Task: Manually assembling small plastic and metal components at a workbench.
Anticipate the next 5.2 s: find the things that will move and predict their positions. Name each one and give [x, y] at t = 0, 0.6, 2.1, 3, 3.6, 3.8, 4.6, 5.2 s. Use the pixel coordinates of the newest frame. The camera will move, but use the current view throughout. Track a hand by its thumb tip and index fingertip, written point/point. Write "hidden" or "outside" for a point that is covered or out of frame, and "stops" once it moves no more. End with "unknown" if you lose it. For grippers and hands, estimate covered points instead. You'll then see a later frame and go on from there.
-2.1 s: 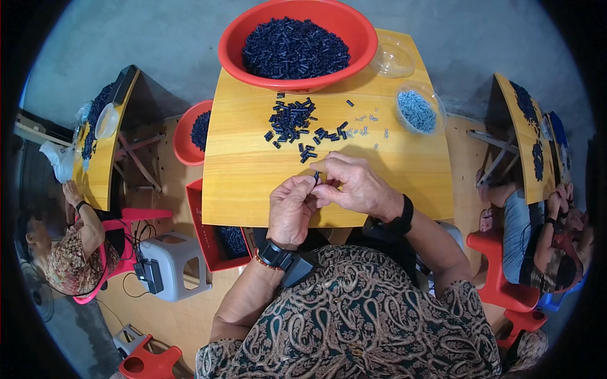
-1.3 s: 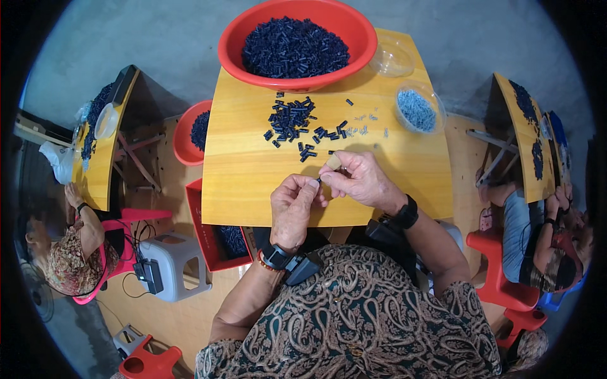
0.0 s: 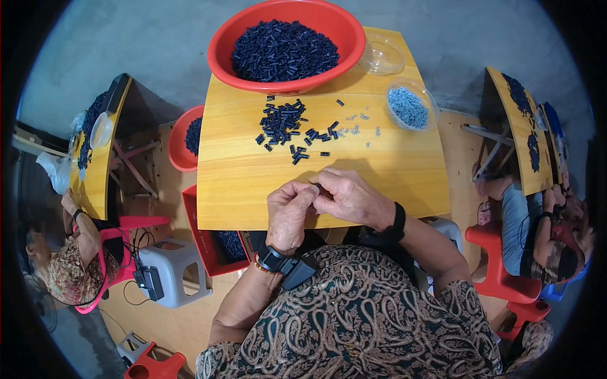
dark blue plastic clip piece: [316, 188] hidden [325, 197] [313, 180] stops
left hand: [313, 190]/[316, 192] [301, 190]/[303, 192] [323, 204]/[319, 196] [312, 181]/[312, 178] stops
right hand: [317, 199]/[320, 190] [303, 201]/[305, 192] [335, 199]/[337, 196] [349, 143]/[350, 141] [348, 140]/[350, 140] [351, 142]/[354, 140] [321, 169]/[319, 168] [318, 170]/[317, 171]

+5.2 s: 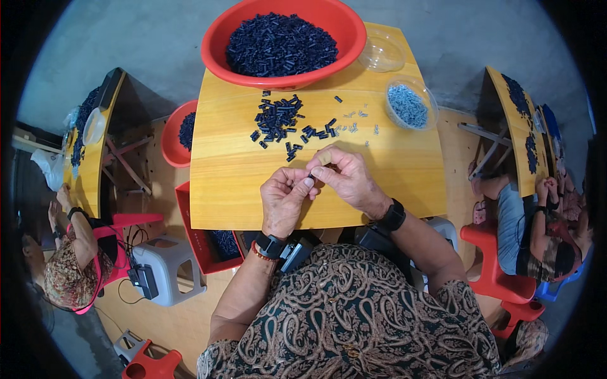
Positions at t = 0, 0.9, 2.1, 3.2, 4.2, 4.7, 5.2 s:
dark blue plastic clip piece: [311, 177] [308, 174] [306, 174] [280, 175] [309, 178] stops
small metal spring: [311, 173] [309, 171] [306, 171] [279, 172] [310, 176] hidden hidden
left hand: [310, 179]/[308, 176] [307, 176]/[305, 175] [304, 174]/[303, 174] [280, 177]/[277, 173] [307, 181]/[307, 177] [309, 183]/[311, 179] [309, 183]/[312, 181]
right hand: [315, 170]/[313, 171] [318, 174]/[311, 168] [315, 177]/[312, 175] [288, 139]/[292, 139] [325, 166]/[319, 159] [321, 172]/[315, 166] [322, 173]/[315, 169]

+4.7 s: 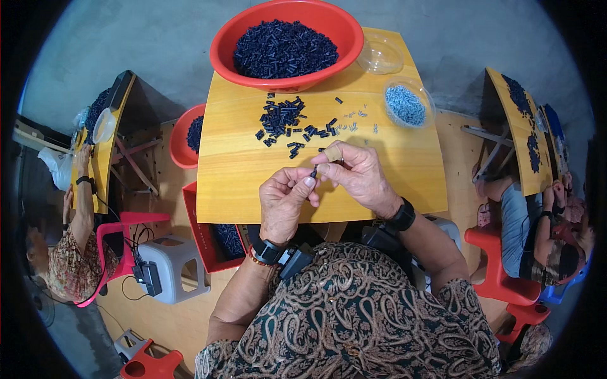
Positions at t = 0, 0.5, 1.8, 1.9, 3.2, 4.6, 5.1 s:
dark blue plastic clip piece: [313, 175] [314, 176] [318, 176] [318, 176] [222, 180] hidden hidden
dark blue plastic clip half: [316, 169] [316, 170] [320, 172] [320, 173] [222, 179] hidden hidden
left hand: [310, 179]/[313, 176] [310, 179]/[314, 178] [309, 177]/[316, 177] [309, 178]/[316, 178] [224, 186]/[224, 185] [174, 211]/[169, 210] [245, 158]/[244, 152]
right hand: [321, 169]/[316, 163] [323, 169]/[316, 165] [321, 185]/[316, 169] [321, 186]/[315, 169] [339, 151]/[339, 147] [360, 146]/[361, 143] [354, 168]/[356, 166]

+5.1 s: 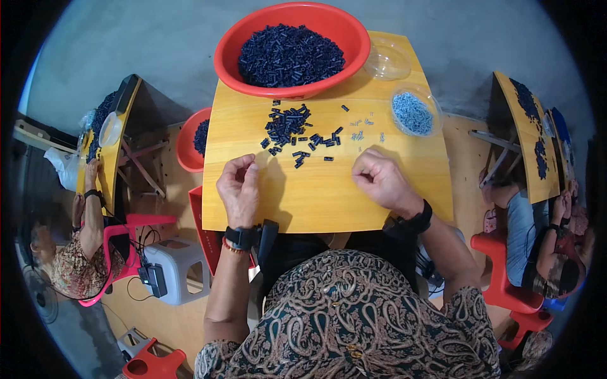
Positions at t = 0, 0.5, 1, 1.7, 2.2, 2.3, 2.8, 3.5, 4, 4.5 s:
dark blue plastic clip piece: [272, 152] [272, 152] [269, 151] [264, 161] [295, 176] [300, 177] [302, 177] [305, 176] [308, 182] [313, 181]
left hand: [250, 165]/[249, 159] [268, 158]/[263, 151] [270, 158]/[265, 153] [264, 164]/[262, 160] [285, 174]/[288, 174] [288, 175]/[290, 175] [302, 177]/[301, 172] [312, 181]/[297, 165] [317, 185]/[302, 169] [320, 184]/[303, 170]
right hand: [359, 176]/[361, 174] [361, 182]/[364, 180] [361, 183]/[361, 181] [348, 188]/[343, 185] [323, 179]/[319, 172] [318, 180]/[312, 172] [321, 176]/[316, 171] [317, 171]/[313, 169] [321, 177]/[313, 176] [325, 180]/[317, 174]

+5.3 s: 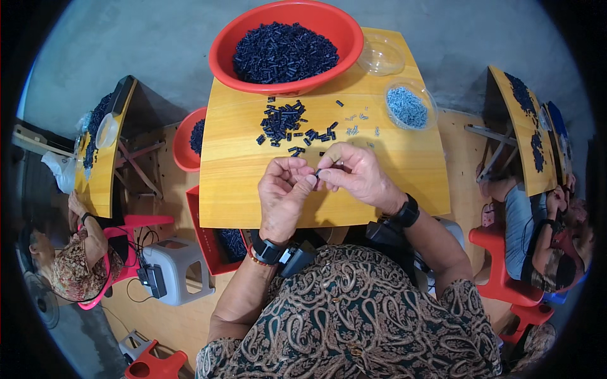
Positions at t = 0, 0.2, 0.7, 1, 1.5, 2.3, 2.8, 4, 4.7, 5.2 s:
dark blue plastic clip piece: [316, 176] [314, 177] [308, 179] [302, 182] [274, 174] [285, 175] [315, 176] [320, 178] [320, 178] [324, 175]
dark blue plastic clip half: hidden hidden hidden hidden hidden [303, 164] [323, 166] [324, 174] [322, 174] [326, 171]
small metal spring: [318, 173] [316, 175] [309, 177] [295, 174] [275, 170] [287, 172] [316, 173] hidden hidden hidden
left hand: [313, 178]/[304, 164] [310, 180]/[311, 176] [305, 180]/[305, 179] [300, 183]/[299, 181] [275, 177]/[273, 171] [285, 178]/[284, 173] [311, 178]/[313, 178] [319, 179]/[319, 180] [321, 180]/[321, 181] [318, 176]/[324, 179]
right hand: [323, 175]/[323, 172] [323, 177]/[321, 172] [316, 178]/[316, 178] [307, 181]/[304, 180] [287, 140]/[290, 143] [308, 164]/[302, 158] [330, 166]/[323, 162] [330, 170]/[331, 172] [329, 176]/[330, 178] [337, 178]/[327, 161]

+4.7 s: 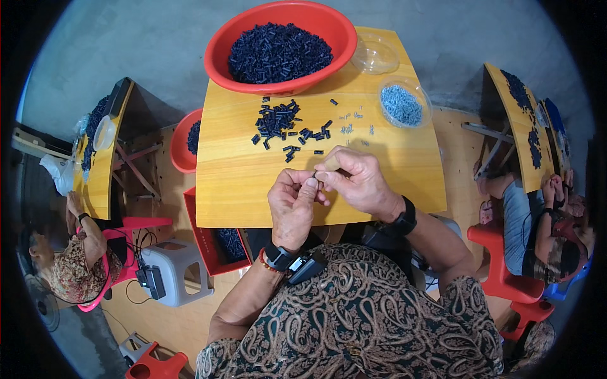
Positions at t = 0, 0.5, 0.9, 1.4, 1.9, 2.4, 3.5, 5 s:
dark blue plastic clip piece: [314, 176] [319, 174] [323, 179] [323, 186] [299, 182] [214, 195] hidden hidden
dark blue plastic clip half: [316, 172] [320, 169] [325, 175] [324, 185] [300, 180] [214, 193] hidden hidden
dark blue plastic clip piece: [267, 145] [267, 145] [267, 145] [267, 145] [267, 145] [267, 145] [267, 145] [301, 173]
left hand: [315, 178]/[315, 179] [312, 174]/[319, 177] [312, 179]/[319, 180] [316, 185]/[321, 188] [294, 184]/[296, 186] [215, 201]/[213, 193] [242, 163]/[241, 160] [299, 179]/[296, 174]
right hand: [323, 174]/[325, 176] [331, 175]/[321, 159] [322, 188]/[318, 168] [321, 198]/[325, 187] [320, 195]/[320, 184] [350, 143]/[353, 143] [347, 169]/[346, 166] [313, 164]/[308, 162]

